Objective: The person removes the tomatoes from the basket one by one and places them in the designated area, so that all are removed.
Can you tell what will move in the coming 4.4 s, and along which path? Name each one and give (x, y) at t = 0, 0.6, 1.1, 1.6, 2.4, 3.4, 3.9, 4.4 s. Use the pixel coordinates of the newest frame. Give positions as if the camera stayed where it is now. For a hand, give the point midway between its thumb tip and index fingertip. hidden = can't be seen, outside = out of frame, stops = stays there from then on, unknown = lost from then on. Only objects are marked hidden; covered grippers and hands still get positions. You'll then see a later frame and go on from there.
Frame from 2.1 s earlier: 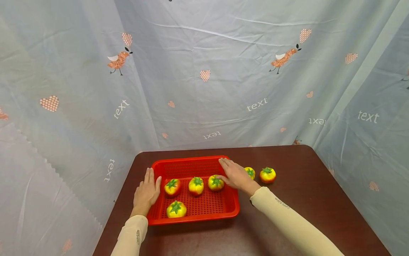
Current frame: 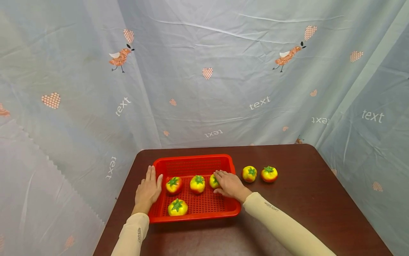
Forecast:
yellow-red tomato with green top: (217, 181) (217, 181) (216, 181) (215, 181) (214, 179) (217, 168) (219, 168) (221, 165)
right hand: (206, 181) (206, 181) (206, 181) (205, 180) (204, 177) (208, 166) (210, 166) (212, 164)

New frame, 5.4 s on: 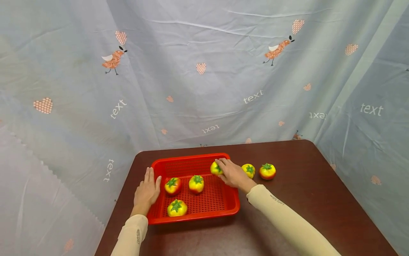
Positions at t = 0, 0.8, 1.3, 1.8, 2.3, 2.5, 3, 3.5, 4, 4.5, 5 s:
yellow-red tomato with green top: (217, 169) (220, 165) (240, 151) (275, 150) (284, 158) (288, 163) (289, 170) (289, 174) stops
right hand: (208, 167) (210, 163) (230, 151) (265, 150) (275, 157) (278, 161) (280, 168) (280, 172) stops

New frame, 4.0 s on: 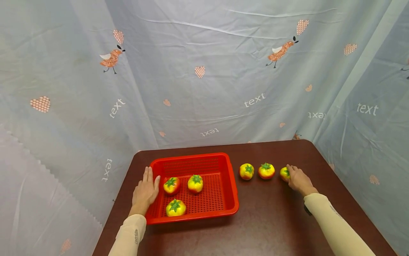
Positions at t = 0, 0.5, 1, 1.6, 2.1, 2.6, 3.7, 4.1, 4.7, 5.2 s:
right hand: (279, 173) (278, 172) (278, 171) (274, 166) (263, 158) (249, 157) (225, 163) (217, 167) (209, 173) (203, 180)

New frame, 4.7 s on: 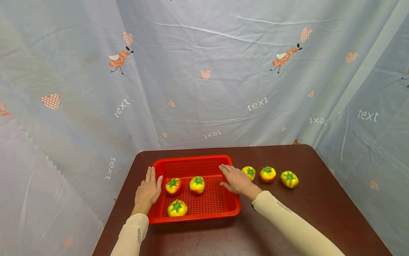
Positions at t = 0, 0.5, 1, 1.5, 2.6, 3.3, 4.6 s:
right hand: (211, 175) (206, 181) (199, 189) (195, 190) (172, 200) (169, 206) (166, 203)

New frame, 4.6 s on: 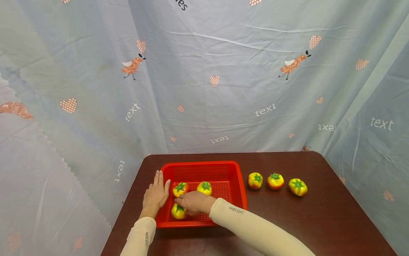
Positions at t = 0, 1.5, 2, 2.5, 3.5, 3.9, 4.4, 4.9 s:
yellow-red tomato with green top: (180, 211) (229, 170) (241, 167) (255, 172) (260, 193) (262, 199) (263, 203) (261, 205)
right hand: (173, 206) (220, 168) (232, 166) (246, 170) (253, 190) (252, 196) (253, 200) (252, 202)

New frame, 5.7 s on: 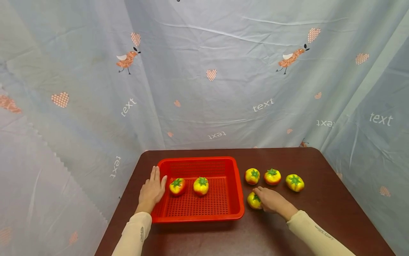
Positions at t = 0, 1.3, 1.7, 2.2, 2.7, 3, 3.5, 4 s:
right hand: (248, 199) (247, 196) (244, 190) (219, 179) (199, 181) (189, 183) (173, 192) (164, 202)

